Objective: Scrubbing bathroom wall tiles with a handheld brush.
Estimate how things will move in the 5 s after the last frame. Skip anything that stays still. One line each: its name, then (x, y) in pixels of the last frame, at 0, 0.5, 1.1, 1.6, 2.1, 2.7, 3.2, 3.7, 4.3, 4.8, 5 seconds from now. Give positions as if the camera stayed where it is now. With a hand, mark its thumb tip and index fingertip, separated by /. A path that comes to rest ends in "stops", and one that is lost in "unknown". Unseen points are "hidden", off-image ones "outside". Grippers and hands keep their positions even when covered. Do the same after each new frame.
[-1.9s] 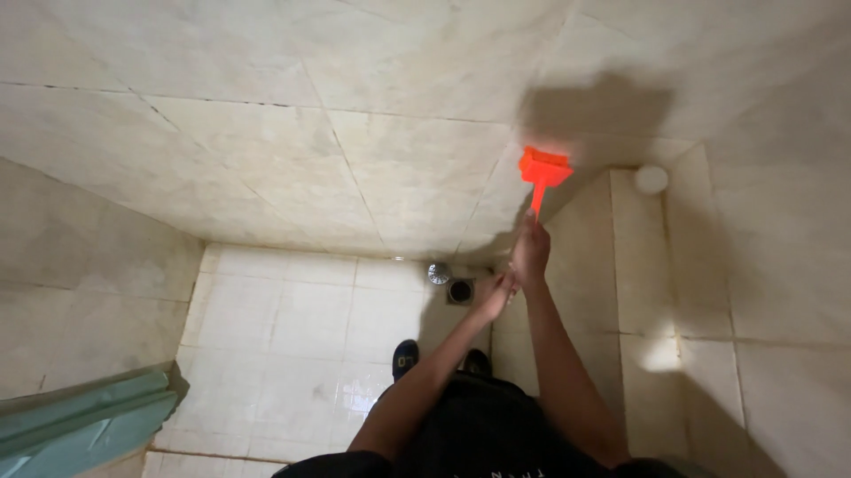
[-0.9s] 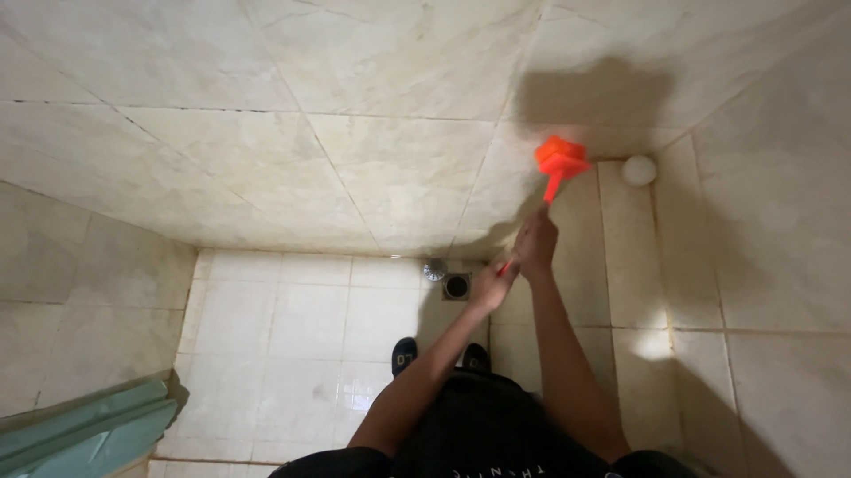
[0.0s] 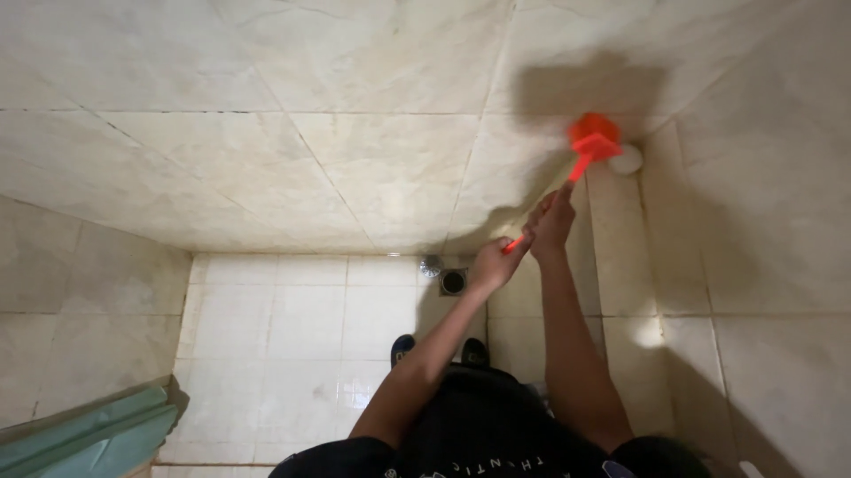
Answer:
orange long-handled scrub brush: (585, 159) (576, 165) (565, 175) (552, 187) (553, 193) (529, 206) (502, 204) (497, 205) (495, 205) (486, 198) (482, 196)
left hand: (531, 237)/(514, 262) (523, 242)/(508, 264) (522, 256)/(515, 278) (515, 267)/(512, 287) (514, 266)/(503, 292) (505, 274)/(500, 301) (487, 274)/(497, 293) (483, 277)/(491, 292) (481, 275)/(492, 296) (472, 270)/(483, 295) (469, 270)/(479, 294)
right hand: (574, 182)/(550, 207) (565, 187)/(542, 213) (558, 199)/(536, 226) (544, 211)/(529, 236) (544, 214)/(527, 241) (524, 221)/(509, 246) (495, 222)/(488, 244) (489, 223)/(483, 246) (485, 224)/(480, 244) (475, 221)/(472, 245) (472, 219)/(468, 240)

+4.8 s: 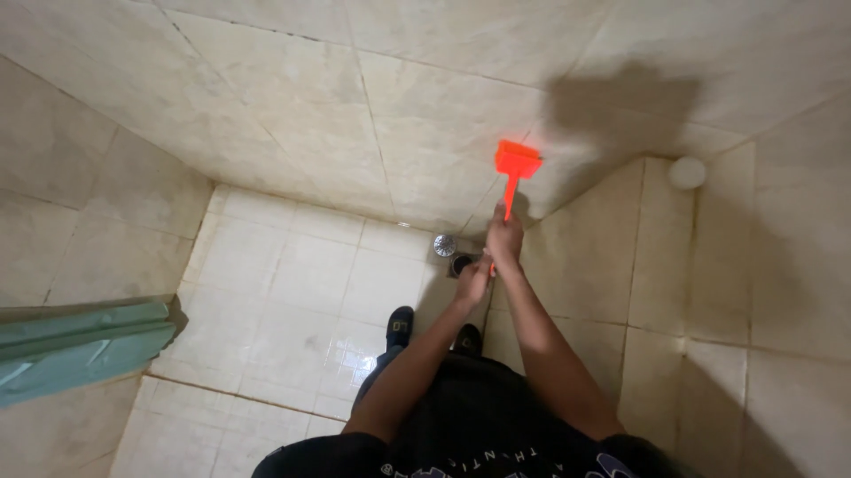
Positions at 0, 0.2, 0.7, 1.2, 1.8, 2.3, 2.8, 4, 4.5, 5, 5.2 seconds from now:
orange long-handled scrub brush: (513, 179) (510, 177) (497, 173) (487, 176) (478, 177) (480, 176) (461, 175) (422, 161) (415, 169) (418, 169) (391, 148)
left hand: (486, 250)/(492, 276) (483, 249)/(488, 275) (476, 245)/(483, 272) (470, 245)/(479, 270) (464, 246)/(473, 273) (463, 248)/(469, 274) (450, 247)/(461, 272) (404, 232)/(413, 256) (413, 252)/(409, 242) (410, 246)/(411, 251) (390, 235)/(402, 253)
right hand: (500, 200)/(491, 224) (496, 198)/(488, 219) (486, 194)/(480, 215) (477, 195)/(472, 213) (470, 197)/(464, 214) (469, 198)/(465, 215) (450, 197)/(448, 217) (406, 204)/(408, 220) (400, 189)/(404, 209) (399, 189)/(402, 207) (379, 180)/(384, 199)

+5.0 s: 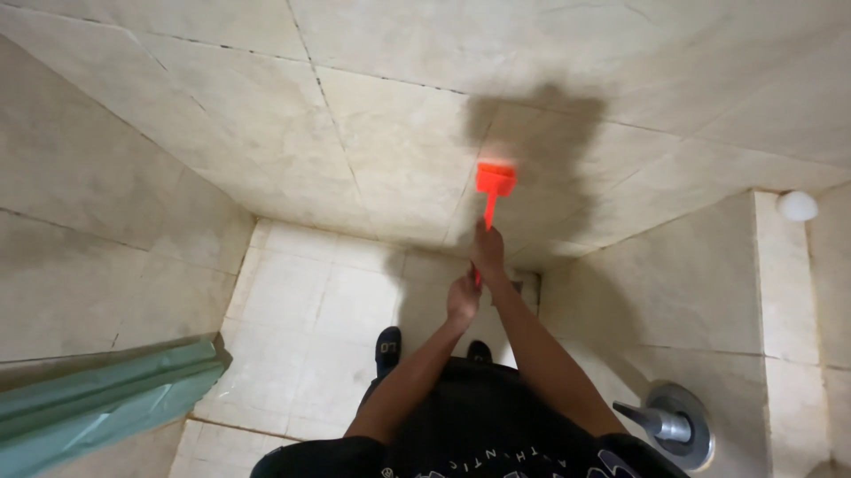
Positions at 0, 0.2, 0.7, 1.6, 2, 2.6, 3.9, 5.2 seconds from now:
orange long-handled scrub brush: (492, 198) (473, 178) (474, 174) (479, 174) (480, 175) (473, 172) (445, 175) (437, 183)
left hand: (478, 273)/(476, 278) (467, 262)/(474, 280) (457, 255)/(473, 264) (454, 264)/(465, 252) (465, 258)/(465, 247) (460, 258)/(463, 257) (427, 246)/(438, 273) (428, 265)/(419, 245)
right hand: (478, 218)/(476, 235) (466, 209)/(465, 227) (463, 203)/(463, 219) (465, 204)/(464, 222) (464, 201)/(463, 220) (458, 198)/(458, 219) (429, 202)/(429, 214) (421, 204)/(422, 222)

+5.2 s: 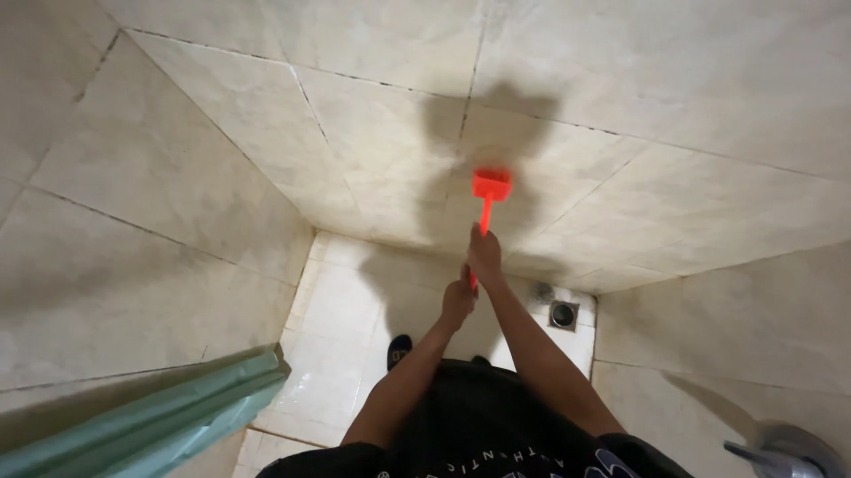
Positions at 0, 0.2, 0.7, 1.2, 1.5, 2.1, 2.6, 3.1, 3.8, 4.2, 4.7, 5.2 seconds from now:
orange long-handled scrub brush: (488, 202) (483, 188) (481, 188) (468, 193) (479, 194) (482, 189) (487, 186) (479, 183) (436, 230) (416, 215) (433, 202) (435, 191)
left hand: (475, 283)/(466, 263) (476, 273)/(472, 262) (465, 266)/(472, 280) (463, 269)/(465, 277) (469, 272)/(472, 279) (464, 264)/(474, 285) (475, 272)/(470, 262) (468, 261)/(474, 279) (439, 294)/(445, 304) (410, 275)/(418, 297) (422, 273)/(424, 283) (426, 267)/(432, 279)
right hand: (474, 223)/(472, 240) (472, 217)/(471, 234) (468, 215)/(467, 234) (459, 218)/(461, 235) (464, 219)/(464, 239) (468, 215)/(468, 235) (473, 212)/(472, 234) (465, 208)/(464, 227) (431, 245)/(427, 256) (412, 231)/(408, 242) (425, 220)/(417, 235) (427, 213)/(423, 234)

